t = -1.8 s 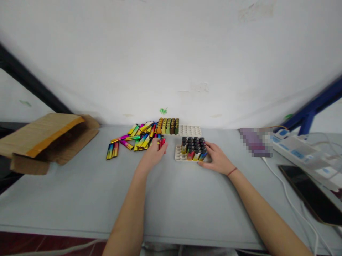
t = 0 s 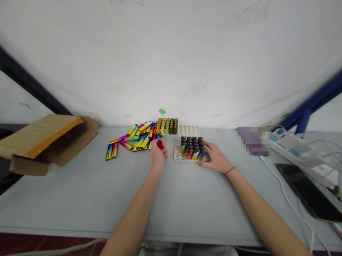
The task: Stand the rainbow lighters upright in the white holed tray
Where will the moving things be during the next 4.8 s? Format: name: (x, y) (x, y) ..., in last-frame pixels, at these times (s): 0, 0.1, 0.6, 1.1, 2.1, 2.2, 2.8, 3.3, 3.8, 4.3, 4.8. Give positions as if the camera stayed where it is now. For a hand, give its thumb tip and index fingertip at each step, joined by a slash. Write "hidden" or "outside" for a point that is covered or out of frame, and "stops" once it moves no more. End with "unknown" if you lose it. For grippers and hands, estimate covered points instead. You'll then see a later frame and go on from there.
red and gold rainbow lighter: (160, 144) (160, 144) (161, 146) (160, 145) (182, 149) (182, 150) stops
left hand: (157, 140)/(161, 145) (157, 140)/(161, 145) (158, 138)/(162, 146) (158, 139)/(163, 145) (184, 150)/(183, 144) (183, 150)/(182, 145) (173, 148)/(177, 151) (147, 135)/(149, 139) (119, 148)/(111, 148) (128, 143)/(123, 142) (133, 139)/(125, 138)

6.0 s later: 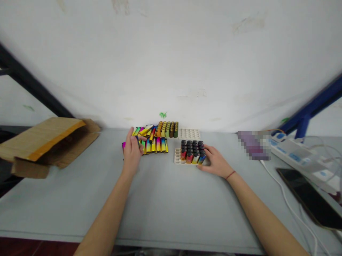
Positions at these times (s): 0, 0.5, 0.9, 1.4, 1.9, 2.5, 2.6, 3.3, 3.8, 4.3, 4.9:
blue and gold rainbow lighter: hidden (162, 143) (158, 149) (156, 148) (157, 149) (171, 146) (173, 146) (182, 155) (184, 158) stops
left hand: (135, 134)/(137, 130) (158, 134)/(166, 142) (156, 143)/(160, 151) (152, 140)/(158, 151) (154, 143)/(158, 151) (173, 146)/(173, 143) (174, 146)/(174, 143) (181, 158)/(183, 151) (174, 152)/(178, 150) unknown

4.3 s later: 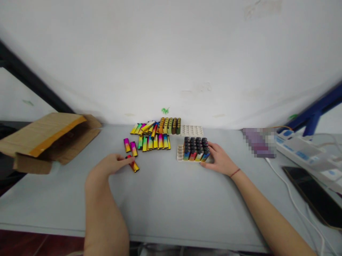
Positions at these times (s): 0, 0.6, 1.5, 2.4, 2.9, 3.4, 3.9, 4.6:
red and gold rainbow lighter: (131, 162) (131, 162) (168, 149) (158, 148) (157, 148) (166, 143) (175, 143) (181, 143)

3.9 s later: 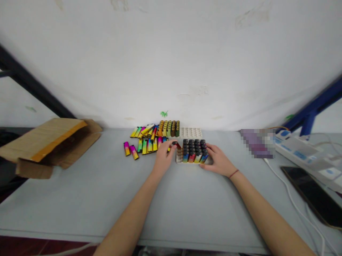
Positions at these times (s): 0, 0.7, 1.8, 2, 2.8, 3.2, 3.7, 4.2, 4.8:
magenta and gold rainbow lighter: (134, 152) (134, 152) (133, 146) (132, 140) (160, 149) (155, 149) (158, 150) (161, 148) (175, 147)
left hand: (175, 146)/(177, 142) (173, 145)/(177, 136) (136, 145)/(133, 145) (135, 139)/(135, 137) (159, 141)/(163, 149) (154, 143)/(157, 150) (155, 142)/(160, 150) (159, 141)/(164, 147) (176, 149)/(178, 145)

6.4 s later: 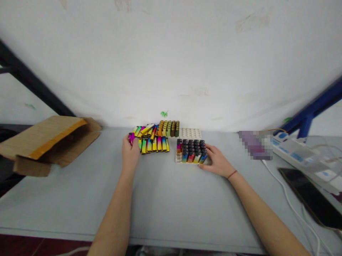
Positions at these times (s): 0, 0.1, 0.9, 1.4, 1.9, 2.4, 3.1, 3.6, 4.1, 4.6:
magenta and gold rainbow lighter: hidden (138, 138) (154, 148) (155, 148) (157, 147) (172, 147) (178, 149) stops
green and gold rainbow lighter: (140, 144) (140, 144) (140, 144) (140, 144) (140, 144) (140, 144) (140, 144) (139, 145) (138, 146) (129, 139)

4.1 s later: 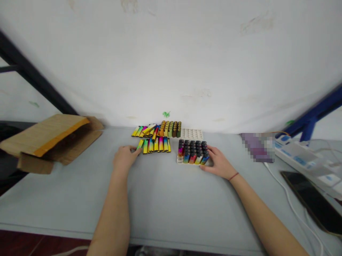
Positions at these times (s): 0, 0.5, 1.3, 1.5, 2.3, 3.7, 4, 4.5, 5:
green and gold rainbow lighter: (139, 146) (130, 139) (154, 147) (152, 146) (151, 146) (178, 154) stops
left hand: (140, 148)/(136, 151) (132, 135)/(127, 134) (149, 136)/(157, 147) (150, 139)/(154, 150) (146, 140)/(154, 149) (179, 157)/(180, 152) (179, 158)/(180, 150) (142, 142)/(144, 141) (143, 148)/(141, 143)

